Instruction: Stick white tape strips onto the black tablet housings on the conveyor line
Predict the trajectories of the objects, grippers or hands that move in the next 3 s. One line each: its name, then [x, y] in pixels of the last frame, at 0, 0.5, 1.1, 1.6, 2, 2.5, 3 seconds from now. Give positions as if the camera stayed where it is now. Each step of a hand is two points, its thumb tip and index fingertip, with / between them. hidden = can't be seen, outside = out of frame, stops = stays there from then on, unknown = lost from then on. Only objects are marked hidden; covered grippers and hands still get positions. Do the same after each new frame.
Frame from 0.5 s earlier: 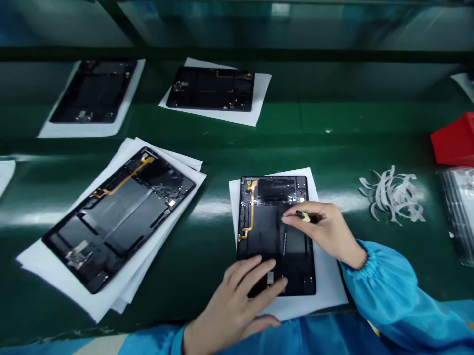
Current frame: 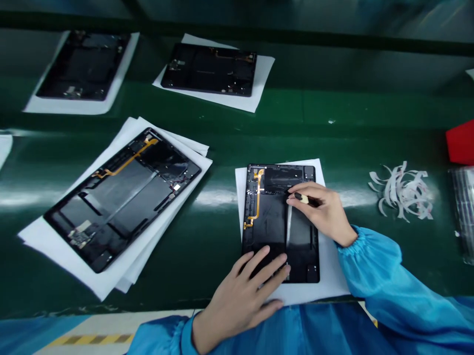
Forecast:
black pick tool with yellow band: [304, 199] [295, 202] [293, 202] [295, 198] [293, 197] [294, 197] [302, 195]
left hand: [285, 301]/[290, 270] [285, 303]/[290, 270] [291, 301]/[286, 263] [294, 297]/[287, 262] [294, 297]/[288, 262] [296, 305]/[282, 261] [289, 248]/[288, 218]
right hand: [288, 200]/[287, 198] [294, 201]/[283, 201] [295, 201]/[282, 201] [296, 199]/[288, 198] [295, 197]/[287, 197] [290, 196]/[288, 195] [300, 193]/[294, 184]

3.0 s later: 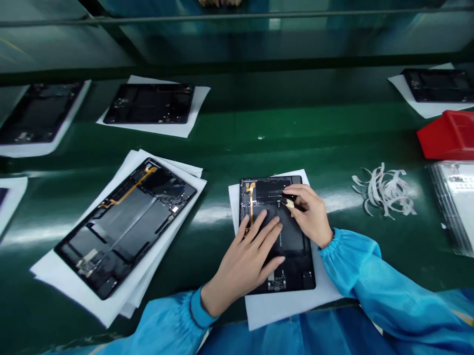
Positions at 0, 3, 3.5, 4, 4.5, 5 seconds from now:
black tablet housing: [150, 104] [285, 231] [295, 241] [290, 238] stops
white paper sheet: [179, 129] [347, 214] [349, 259] [336, 248] stops
black pick tool with yellow band: [290, 204] hidden [343, 203] [360, 196] [336, 196] [340, 194]
right hand: [289, 202]/[282, 195] [328, 224]/[302, 222] [329, 202]/[327, 202] [344, 190]/[326, 195] [315, 196]/[312, 196] [319, 191]/[317, 194]

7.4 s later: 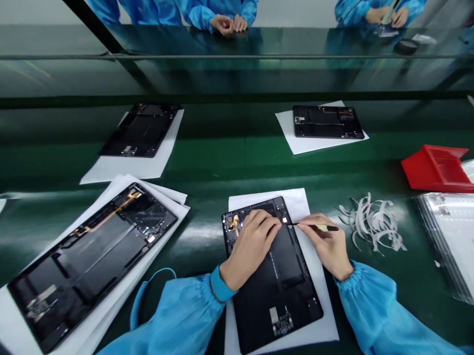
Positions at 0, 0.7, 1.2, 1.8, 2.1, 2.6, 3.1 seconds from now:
black pick tool with yellow band: [321, 227] [322, 224] [320, 216] [315, 219] [318, 217] [320, 220] [340, 232]
left hand: [279, 226]/[281, 227] [277, 223]/[279, 226] [275, 223]/[279, 227] [276, 224]/[278, 228] [275, 223]/[278, 222] [276, 222]/[280, 223] [251, 244]/[251, 225]
right hand: [300, 224]/[299, 227] [300, 222]/[300, 223] [296, 216]/[297, 217] [294, 220]/[294, 221] [297, 218]/[297, 220] [298, 220]/[297, 223] [327, 234]/[318, 248]

